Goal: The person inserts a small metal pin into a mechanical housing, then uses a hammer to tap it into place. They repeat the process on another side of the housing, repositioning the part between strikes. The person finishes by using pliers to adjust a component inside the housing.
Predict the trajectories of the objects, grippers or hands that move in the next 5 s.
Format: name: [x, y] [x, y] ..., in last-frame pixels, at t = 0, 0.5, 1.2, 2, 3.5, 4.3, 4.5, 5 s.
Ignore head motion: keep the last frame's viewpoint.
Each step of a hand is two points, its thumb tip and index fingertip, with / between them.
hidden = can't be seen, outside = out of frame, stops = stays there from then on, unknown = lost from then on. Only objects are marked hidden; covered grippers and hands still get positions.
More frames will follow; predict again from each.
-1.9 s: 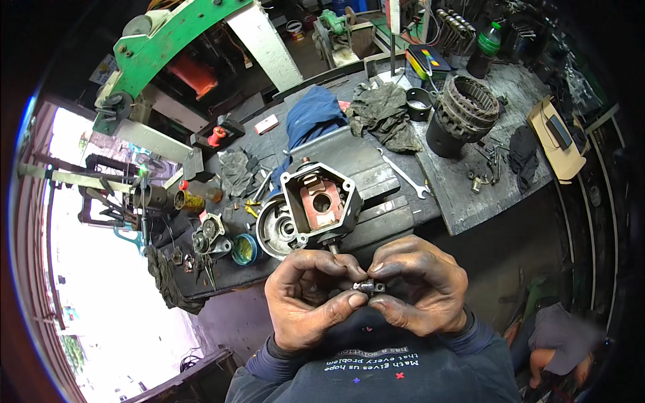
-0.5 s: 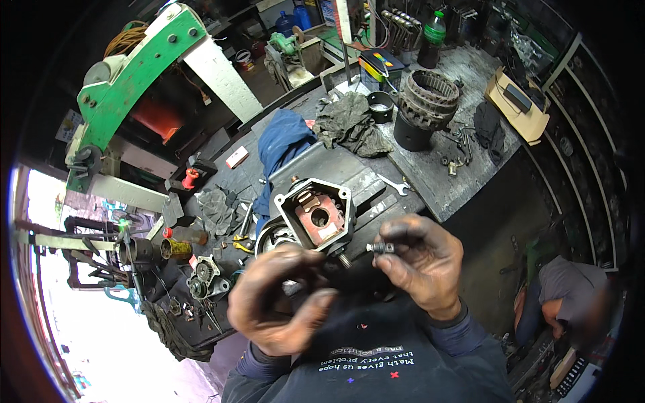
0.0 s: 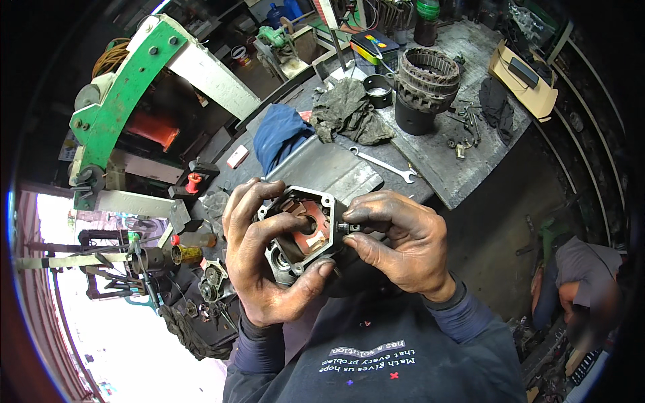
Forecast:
ball-peen hammer: hidden hidden hidden hidden hidden [275, 282] [301, 261] [275, 235]
left hand: [329, 264]/[297, 217] [334, 264]/[308, 216] [304, 287]/[250, 211] [324, 272]/[273, 211] [344, 236]/[299, 195] [313, 328]/[316, 332] [302, 337]/[314, 342] [276, 336]/[280, 326]
right hand: [350, 242]/[349, 214] [347, 243]/[349, 216] [356, 238]/[355, 208] [355, 242]/[356, 212] [363, 241]/[360, 202] [316, 354]/[306, 346] [316, 270]/[306, 254] [291, 261]/[303, 241]

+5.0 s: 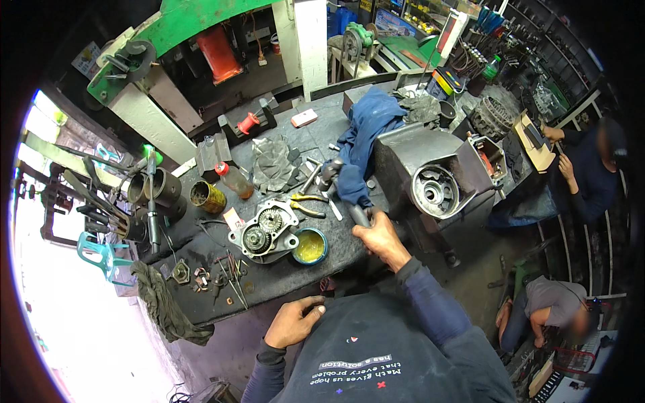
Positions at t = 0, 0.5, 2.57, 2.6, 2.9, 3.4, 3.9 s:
metal housing with hexagonal opening: [463, 177] [463, 177] [472, 188] [472, 189] [474, 191] [474, 189] [470, 187]
ball-peen hammer: [347, 197] [459, 248] [524, 185] stops
left hand: [323, 309]/[322, 301] [352, 217]/[353, 206] [485, 187]/[497, 166] [485, 187]/[497, 166] [484, 191]/[496, 168] [485, 189]/[496, 166] [483, 185]/[494, 165]
right hand: [354, 228]/[365, 213] [412, 297]/[428, 253] [528, 193]/[516, 191] [525, 192]/[514, 190] [526, 197]/[519, 195] [528, 196]/[519, 195] [522, 190]/[513, 190]

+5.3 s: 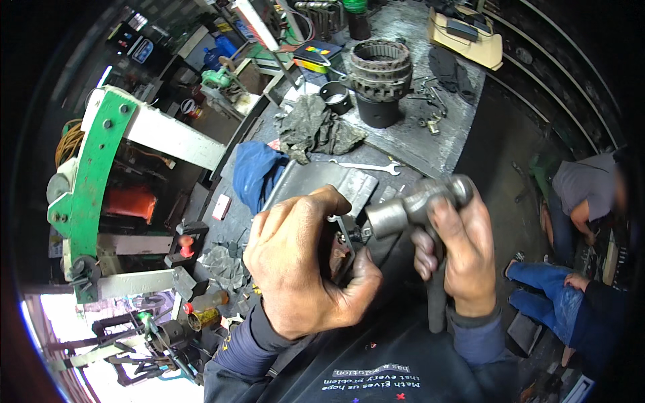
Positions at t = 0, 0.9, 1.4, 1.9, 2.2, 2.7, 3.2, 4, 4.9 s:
metal housing with hexagonal opening: [337, 248] [338, 247] [343, 256] [340, 258] [344, 254] [342, 258] stops
ball-peen hammer: [423, 212] [452, 200] [426, 246] [429, 257] [433, 250] [418, 223] [414, 219] [418, 208] [417, 208]
left hand: [353, 255]/[344, 210] [350, 247]/[327, 203] [353, 260]/[356, 220] [354, 253]/[355, 219] [353, 254]/[356, 221] [357, 255]/[354, 222] [355, 256]/[355, 223] [353, 258]/[351, 224] [353, 255]/[351, 227]
right hand: [445, 192]/[435, 191] [464, 170]/[446, 180] [432, 260]/[454, 227] [414, 271]/[446, 242] [448, 259]/[455, 232] [438, 215]/[422, 211] [435, 212]/[424, 198] [432, 207]/[429, 182] [433, 204]/[422, 183]

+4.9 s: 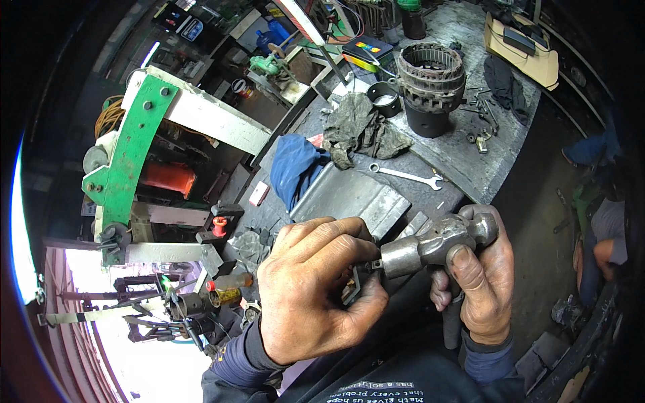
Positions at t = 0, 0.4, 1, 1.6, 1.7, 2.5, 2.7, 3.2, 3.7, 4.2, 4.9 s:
metal housing with hexagonal opening: [351, 283] [352, 283] [353, 284] [354, 284] [353, 284] [346, 283] [347, 282] [344, 280] [319, 289] [319, 289] [328, 251]
ball-peen hammer: [440, 247] [444, 248] [463, 239] [446, 246] [480, 235] [434, 240] [481, 229] [430, 234] [470, 178] [429, 167] [431, 183]
left hand: [366, 281]/[367, 255] [370, 281]/[368, 258] [363, 282]/[364, 251] [363, 279]/[366, 251] [363, 280]/[367, 251] [361, 277]/[364, 251] [362, 277]/[365, 251] [361, 272]/[361, 251] [377, 290]/[342, 207] [401, 286]/[260, 284] [371, 255]/[302, 235]
right hand: [456, 250]/[454, 217] [462, 250]/[457, 213] [482, 241]/[481, 213] [470, 246]/[473, 214] [491, 234]/[485, 208] [448, 245]/[452, 224] [510, 220]/[495, 198] [449, 231]/[441, 212] [468, 193]/[477, 160] [424, 173]/[406, 166] [472, 232]/[463, 221]

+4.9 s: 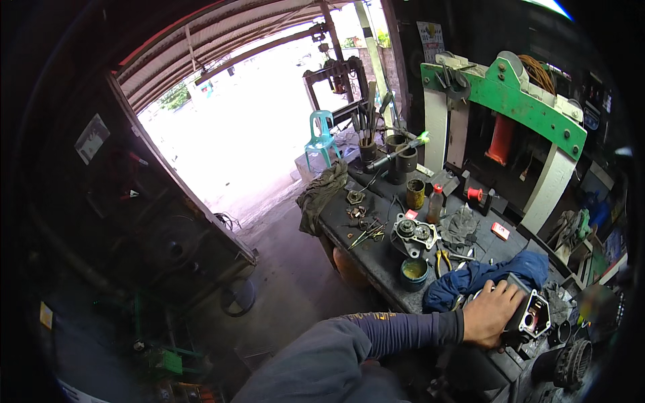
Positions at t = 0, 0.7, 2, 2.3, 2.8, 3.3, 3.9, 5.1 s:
small metal pin with black sleeve: hidden hidden [512, 358] [522, 344] [491, 296] [492, 297] [503, 312] [501, 323]
metal housing with hexagonal opening: [522, 314] [529, 312] [532, 347] [538, 345] [497, 309] [492, 303] [493, 307] [492, 318]
ball-peen hammer: [516, 372] [526, 372] [524, 366] [515, 365] [511, 365] [526, 369] [548, 314] [548, 299]
left hand: [497, 338]/[519, 292] [495, 340]/[524, 293] [489, 346]/[534, 326] [477, 351]/[528, 318] [449, 318]/[486, 287] [457, 322]/[489, 290] [464, 323]/[487, 301] [471, 323]/[491, 306]
right hand: outside/[458, 402] [352, 314]/[358, 310] [514, 385]/[529, 380] [504, 378]/[519, 368] [505, 377]/[516, 368] [520, 379]/[523, 379] [536, 315]/[569, 291] [537, 297]/[570, 265]

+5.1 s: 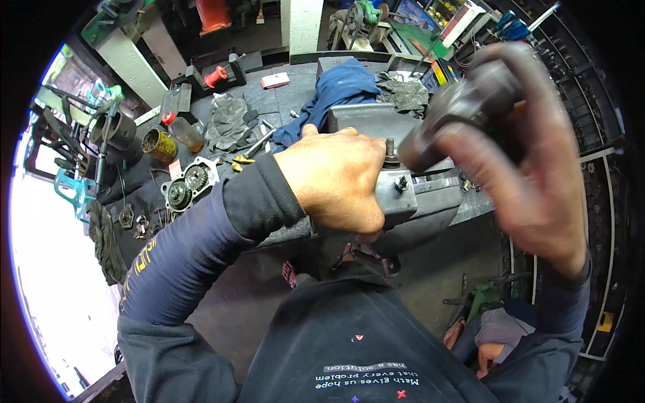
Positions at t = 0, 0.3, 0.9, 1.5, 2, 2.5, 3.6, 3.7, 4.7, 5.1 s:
small metal pin with black sleeve: [401, 183] [403, 185] [407, 191] [408, 192] [412, 192] [416, 192] [420, 189] [420, 188] [407, 191] [406, 190]
metal housing with hexagonal opening: [389, 195] [391, 197] [396, 201] [397, 201] [403, 201] [409, 201] [417, 198] [416, 198] [397, 200] [396, 201]
ball-peen hammer: [461, 116] [463, 129] [478, 140] [476, 139] [458, 164] [436, 169] [452, 153] [454, 152] [477, 152] [452, 164]
left hand: [362, 216]/[357, 168] [361, 214]/[356, 171] [363, 218]/[362, 170] [364, 214]/[365, 169] [362, 217]/[366, 171] [366, 218]/[356, 191] [374, 222]/[360, 197] [374, 220]/[361, 195] [366, 213]/[363, 170] [367, 211]/[361, 169]
right hand: [462, 136]/[482, 55] [452, 157]/[471, 69] [467, 167]/[484, 84] [464, 176]/[485, 93] [454, 189]/[461, 103] [443, 196]/[432, 116] [453, 186]/[453, 98] [454, 185]/[455, 99] [464, 181]/[481, 109] [449, 187]/[466, 107]

